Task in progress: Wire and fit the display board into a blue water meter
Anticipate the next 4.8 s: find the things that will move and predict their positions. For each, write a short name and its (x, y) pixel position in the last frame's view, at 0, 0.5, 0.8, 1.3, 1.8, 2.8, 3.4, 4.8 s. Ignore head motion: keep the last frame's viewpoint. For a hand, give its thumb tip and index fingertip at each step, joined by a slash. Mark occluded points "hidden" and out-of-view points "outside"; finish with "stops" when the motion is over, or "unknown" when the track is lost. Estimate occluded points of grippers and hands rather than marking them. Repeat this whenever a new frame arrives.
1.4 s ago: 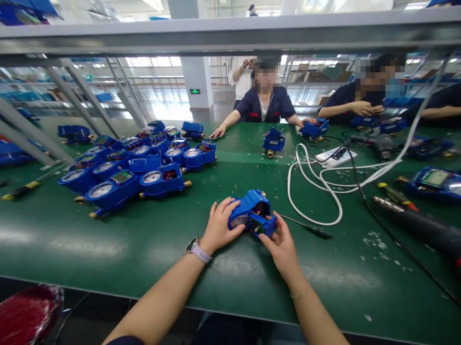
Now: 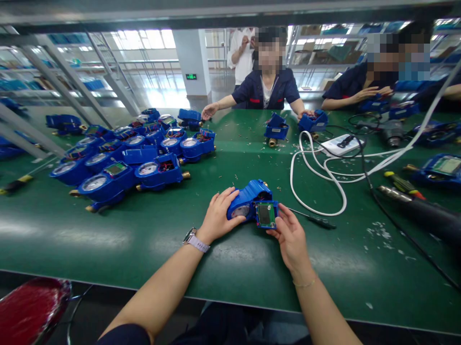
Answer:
left hand: (243, 217)/(239, 192) (244, 215)/(237, 188) (242, 209)/(235, 185) (239, 205)/(237, 195) (231, 201)/(237, 196) (228, 200)/(235, 196) stops
right hand: (276, 217)/(279, 205) (280, 212)/(281, 206) (283, 198)/(283, 193) (282, 198)/(282, 192) (285, 202)/(278, 198) (284, 202)/(277, 199) (287, 203)/(277, 198) (265, 216)/(265, 188)

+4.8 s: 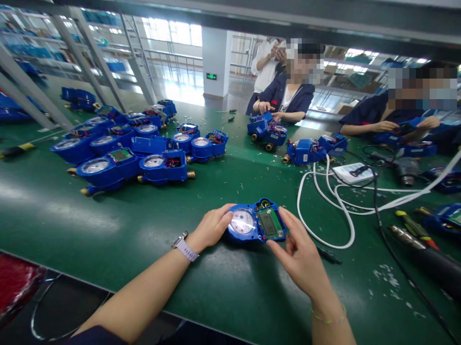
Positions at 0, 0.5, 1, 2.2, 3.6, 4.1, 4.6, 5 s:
blue water meter with display board: (256, 222) (253, 223) (252, 223) (254, 228) (237, 217) (255, 233) (233, 218) (209, 187)
blue water meter with display board: (163, 167) (163, 167) (163, 167) (163, 167) (177, 183) (204, 202) (202, 203) (174, 186)
left hand: (232, 210)/(240, 207) (231, 210)/(239, 208) (229, 207)/(239, 210) (235, 233)/(238, 220) (163, 171)/(174, 174) (189, 193)/(195, 187) (186, 196)/(192, 188) (158, 180)/(162, 175)
right hand: (271, 239)/(277, 209) (270, 239)/(273, 208) (267, 237)/(273, 206) (246, 243)/(260, 230) (233, 221)/(249, 211) (262, 243)/(292, 238) (237, 223)/(249, 214) (210, 185)/(233, 185)

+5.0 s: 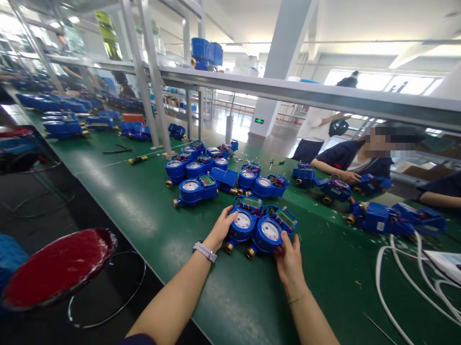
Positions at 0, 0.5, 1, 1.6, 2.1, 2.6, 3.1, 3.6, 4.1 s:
blue water meter with display board: (274, 230) (273, 227) (314, 228) (332, 209) stops
blue water meter with display board: (245, 219) (247, 216) (287, 215) (309, 199) (311, 194) stops
blue water meter with display board: (249, 177) (249, 177) (249, 177) (249, 177) (252, 175) (250, 176) (253, 181) (262, 208) (295, 213)
blue water meter with loose display board: (271, 187) (271, 187) (271, 187) (271, 187) (271, 187) (273, 188) (274, 190) (286, 227) (321, 238)
left hand: (237, 212)/(236, 206) (239, 211)/(235, 204) (283, 213)/(274, 202) (305, 196)/(296, 191) (255, 174)/(251, 167) (250, 172)/(243, 170) (255, 180)/(248, 176) (262, 210)/(252, 202) (299, 218)/(286, 206)
right hand: (282, 231)/(295, 235) (281, 231)/(280, 226) (323, 234)/(320, 232) (340, 210)/(333, 213) (290, 211)/(292, 209) unknown

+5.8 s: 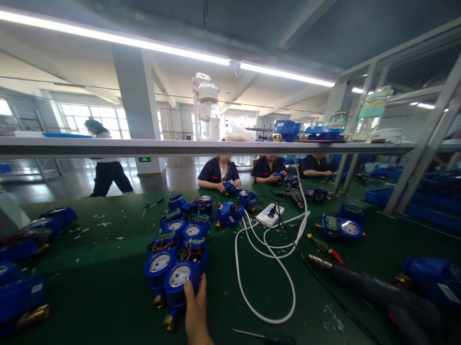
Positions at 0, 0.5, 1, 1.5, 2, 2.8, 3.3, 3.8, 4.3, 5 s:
blue water meter with loose display board: (185, 274) (186, 272) (186, 273) (186, 272) (187, 273) (180, 286) (183, 282) (184, 305) (182, 317) (184, 322)
blue water meter with display board: hidden hidden outside (59, 332) (109, 295) (105, 300) stops
right hand: (190, 279)/(200, 269) (190, 279)/(197, 268) (190, 279)/(197, 269) (190, 280)/(195, 269) (188, 279)/(209, 266) (194, 295)/(209, 276) (209, 259)/(210, 256) (202, 318)/(214, 300) (205, 343)/(222, 311) outside/(224, 299)

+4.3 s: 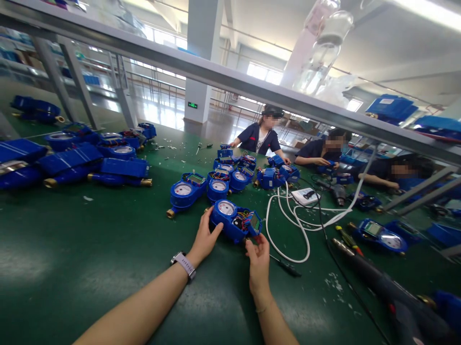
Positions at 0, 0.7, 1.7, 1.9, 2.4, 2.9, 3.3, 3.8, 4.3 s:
blue water meter with loose display board: (235, 220) (236, 224) (235, 230) (235, 230) (234, 233) (233, 233) (230, 232) (229, 235) (227, 238)
left hand: (220, 222)/(213, 207) (220, 223)/(212, 207) (235, 246)/(237, 234) (235, 247)/(237, 236) (234, 247)/(235, 240) (229, 240)/(233, 239) (221, 235)/(232, 227) (220, 241)/(228, 237) (167, 212)/(194, 209)
right hand: (250, 239)/(258, 232) (244, 239)/(262, 226) (264, 243)/(260, 228) (268, 242)/(260, 229) (265, 235)/(255, 233) (267, 235)/(257, 241) (275, 250)/(256, 250) (236, 309)/(221, 295) (217, 304)/(215, 310)

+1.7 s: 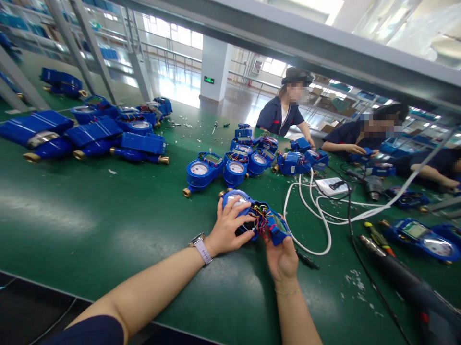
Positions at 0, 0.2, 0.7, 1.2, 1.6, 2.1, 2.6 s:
blue water meter with loose display board: (252, 216) (252, 216) (250, 218) (250, 218) (247, 218) (247, 221) (244, 224)
left hand: (252, 232)/(255, 221) (252, 233)/(255, 222) (250, 233)/(252, 227) (246, 226)/(249, 225) (239, 221)/(250, 213) (238, 227)/(246, 223) (184, 192)/(211, 190)
right hand: (285, 234)/(280, 217) (290, 233)/(280, 218) (286, 225)/(274, 222) (288, 226)/(276, 230) (300, 244)/(277, 241) (254, 300)/(237, 281) (232, 287)/(229, 290)

